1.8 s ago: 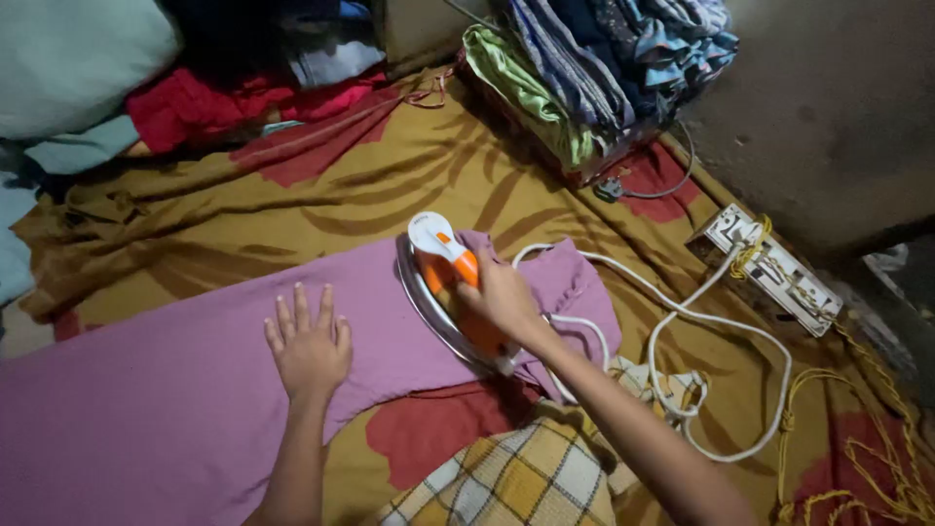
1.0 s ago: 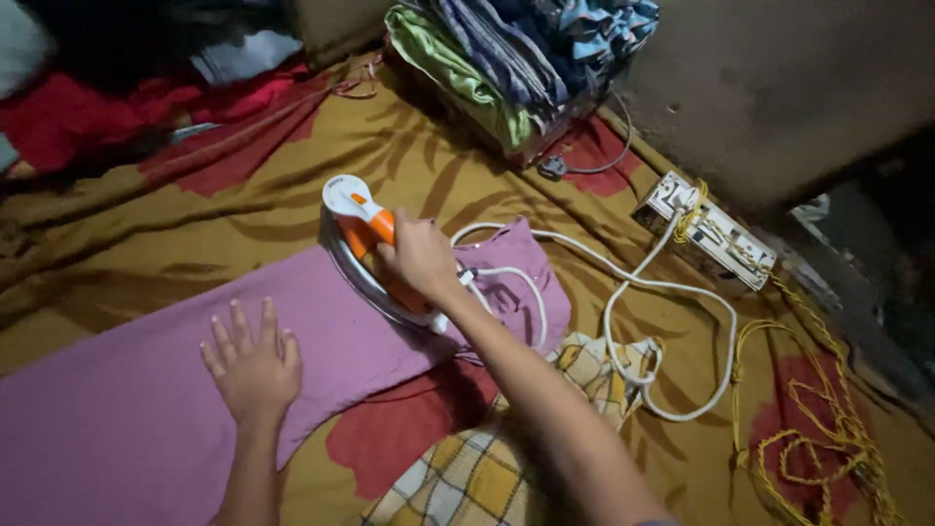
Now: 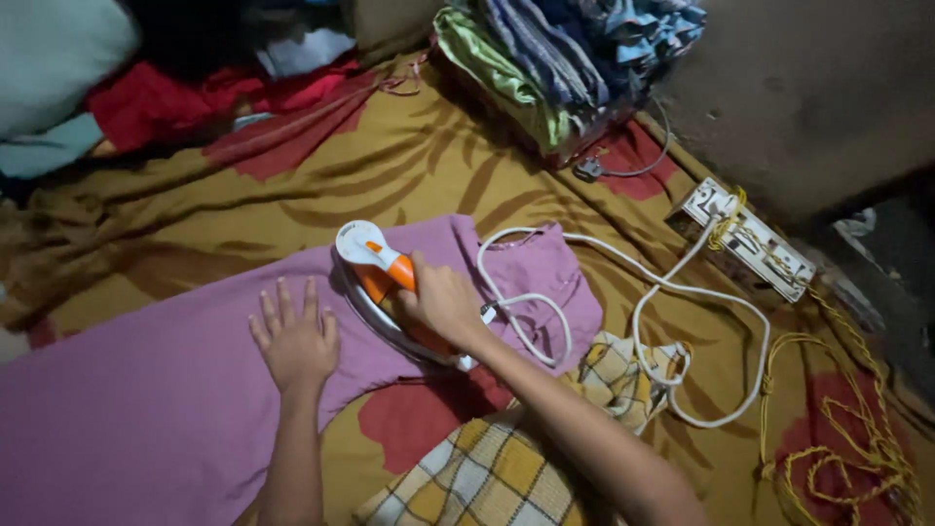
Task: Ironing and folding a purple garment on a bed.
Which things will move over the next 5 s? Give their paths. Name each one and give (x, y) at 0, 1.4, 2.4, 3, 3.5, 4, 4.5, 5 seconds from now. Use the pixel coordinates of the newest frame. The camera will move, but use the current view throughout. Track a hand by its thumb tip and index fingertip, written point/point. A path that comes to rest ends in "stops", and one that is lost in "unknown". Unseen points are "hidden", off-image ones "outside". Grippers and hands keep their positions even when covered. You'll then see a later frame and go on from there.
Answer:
orange and white electric iron: (399, 297) (346, 279) (310, 296) (339, 340) (287, 300) (335, 367) (320, 389) (288, 363)
left hand: (328, 312)/(309, 278) (290, 368)/(253, 330) (282, 358)/(258, 331) (292, 396)/(243, 325) (254, 346)/(231, 314) (245, 352)/(222, 320) (229, 347)/(204, 320) (235, 359)/(208, 333)
right hand: (401, 296)/(413, 263) (346, 267)/(360, 248) (315, 280)/(326, 256) (346, 321)/(354, 294) (292, 286)/(304, 261) (345, 357)/(356, 326) (336, 380)/(342, 348) (292, 345)/(306, 325)

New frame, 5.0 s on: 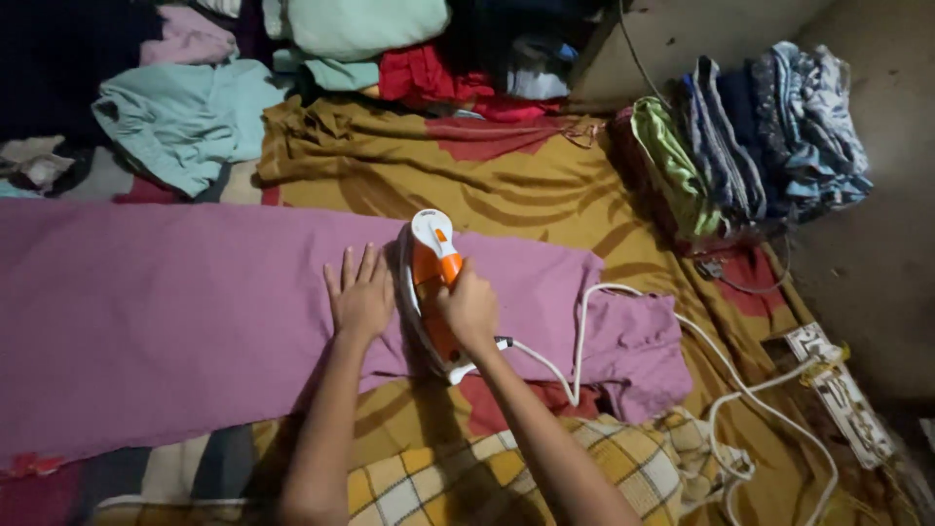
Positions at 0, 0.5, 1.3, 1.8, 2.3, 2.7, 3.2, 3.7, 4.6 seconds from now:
orange and white electric iron: (438, 298) (434, 328) (401, 288) (398, 314) (381, 267) (369, 352) (354, 284) (347, 342) (340, 290)
left hand: (389, 280)/(379, 252) (379, 283)/(376, 253) (350, 290)/(342, 259) (336, 272)/(321, 244) (332, 271)/(320, 245) (312, 306)/(310, 262) (301, 302)/(288, 266) (286, 300)/(278, 266) (286, 299)/(276, 266)
right hand: (449, 286)/(463, 276) (444, 319)/(456, 305) (406, 278)/(424, 262) (396, 285)/(415, 302) (378, 229)/(399, 241) (363, 315)/(383, 327) (351, 244)/(365, 246) (344, 312)/(355, 317) (331, 247)/(349, 252)

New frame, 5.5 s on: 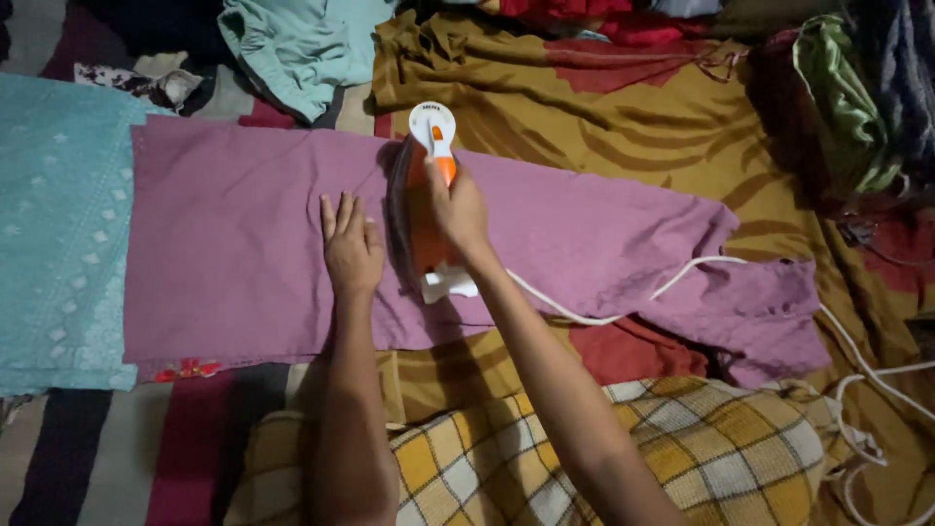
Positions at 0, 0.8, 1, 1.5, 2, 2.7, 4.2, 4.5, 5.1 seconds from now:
orange and white electric iron: (434, 207) (430, 308) (407, 252) (393, 195) (367, 265) (363, 202) (337, 215) (345, 239) (346, 250)
left hand: (369, 221)/(359, 198) (348, 212)/(344, 203) (334, 271)/(325, 233) (328, 280)/(312, 234) (308, 269)/(306, 233) (307, 264)/(297, 229) (290, 267)/(276, 230) (288, 263)/(276, 229) (291, 269)/(278, 236)
right hand: (431, 159)/(444, 165) (422, 274)/(439, 283) (396, 210)/(419, 226) (382, 151)/(406, 164) (341, 226)/(370, 244) (342, 157)/(380, 147) (308, 171)/(345, 186) (317, 195)/(353, 206) (313, 212)/(347, 224)

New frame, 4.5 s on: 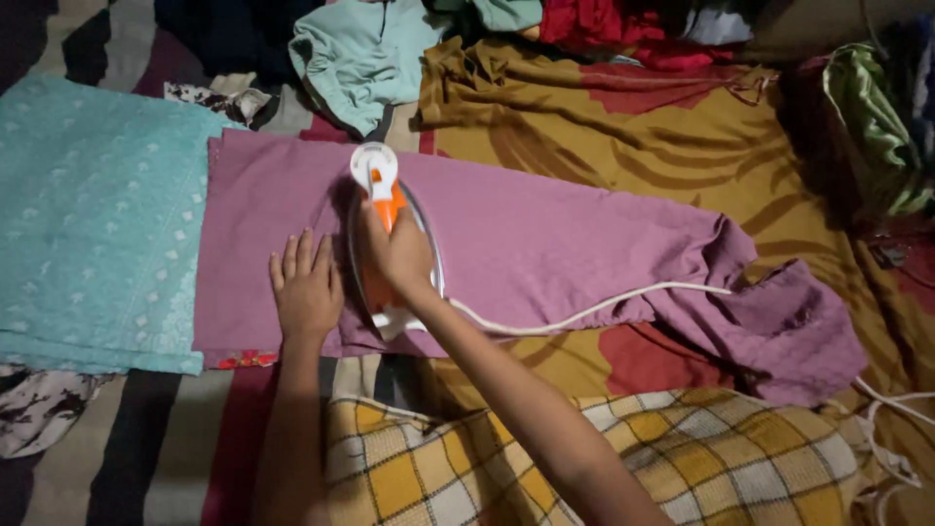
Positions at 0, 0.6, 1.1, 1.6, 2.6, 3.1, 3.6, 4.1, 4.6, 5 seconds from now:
orange and white electric iron: (390, 244) (391, 254) (385, 243) (392, 265) (389, 232) (390, 254) (378, 224) (395, 259) (386, 238) (383, 231)
right hand: (368, 203)/(398, 214) (364, 218)/(391, 230) (360, 201)/(394, 210) (367, 230)/(394, 240) (364, 194)/(395, 208) (364, 220)/(396, 232) (353, 181)/(387, 196) (372, 227)/(402, 235) (361, 200)/(392, 211) (359, 189)/(390, 201)

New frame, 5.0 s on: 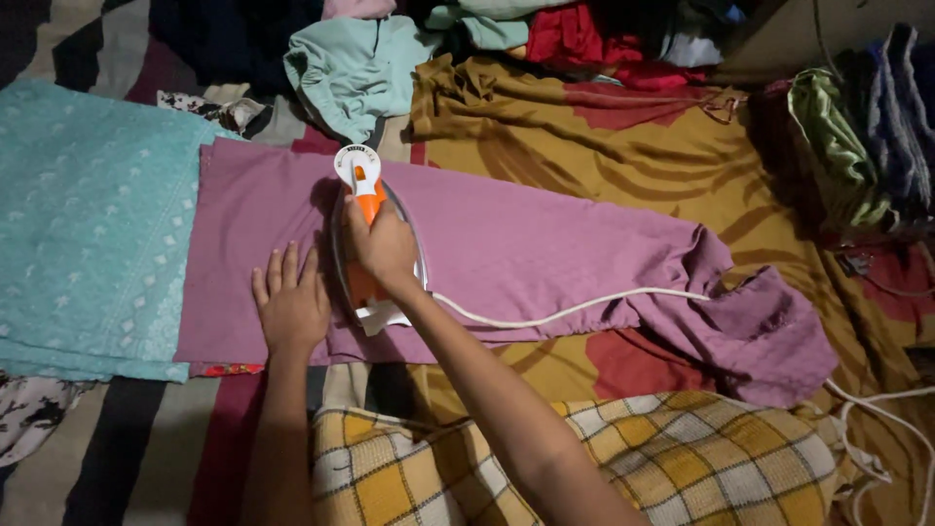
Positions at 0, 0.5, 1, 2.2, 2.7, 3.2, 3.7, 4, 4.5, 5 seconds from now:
orange and white electric iron: (374, 241) (381, 283) (368, 250) (366, 251) (359, 247) (362, 288) (343, 214) (344, 219) (351, 281) (332, 235)
left hand: (320, 279)/(311, 247) (319, 274)/(309, 247) (314, 286)/(306, 242) (316, 280)/(285, 242) (312, 284)/(281, 247) (305, 271)/(280, 245) (301, 271)/(277, 244) (292, 269)/(250, 250) (279, 259)/(253, 246) (268, 288)/(255, 252)
right hand: (351, 200)/(381, 212) (357, 253)/(388, 260) (340, 213)/(372, 227) (340, 211)/(369, 221) (336, 205)/(364, 216) (336, 255)/(369, 265) (315, 165)/(349, 180) (316, 177)/(352, 189) (323, 252)/(358, 256) (303, 200)/(336, 203)

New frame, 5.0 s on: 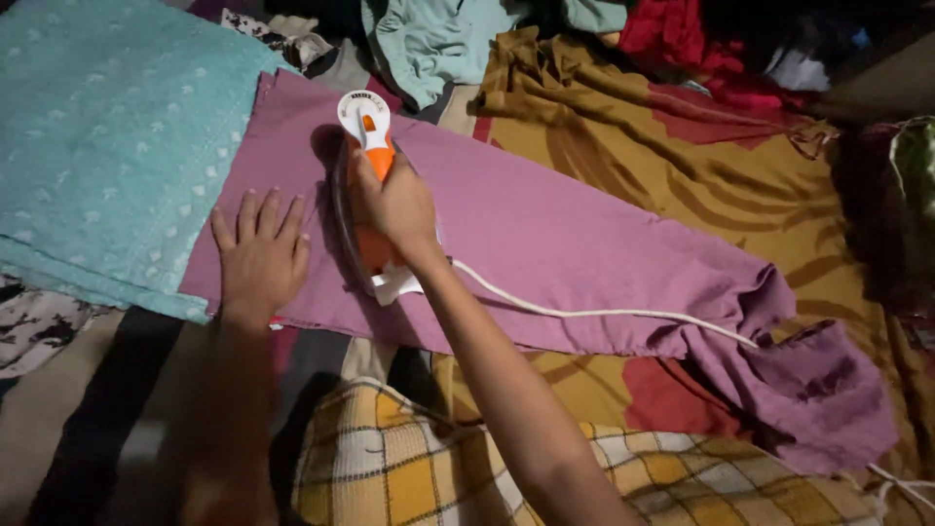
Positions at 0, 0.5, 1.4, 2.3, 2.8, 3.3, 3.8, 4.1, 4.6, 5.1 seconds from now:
orange and white electric iron: (380, 199) (385, 216) (357, 200) (359, 200) (353, 198) (359, 234) (355, 210) (392, 231) (513, 273) (544, 242)
left hand: (303, 240)/(297, 200) (304, 236)/(294, 189) (293, 236)/(283, 186) (301, 200)/(298, 179) (296, 217)/(291, 175) (297, 221)/(294, 185) (291, 221)/(287, 175) (318, 215)/(289, 177) (343, 234)/(293, 177) (495, 243)/(483, 216)
right hand: (360, 156)/(390, 165) (363, 171)/(393, 178) (332, 146)/(364, 166) (335, 153)/(370, 162) (331, 150)/(367, 163) (336, 196)/(370, 203) (333, 163)/(368, 175) (379, 186)/(405, 181) (513, 241)/(531, 245) (535, 215)/(562, 207)

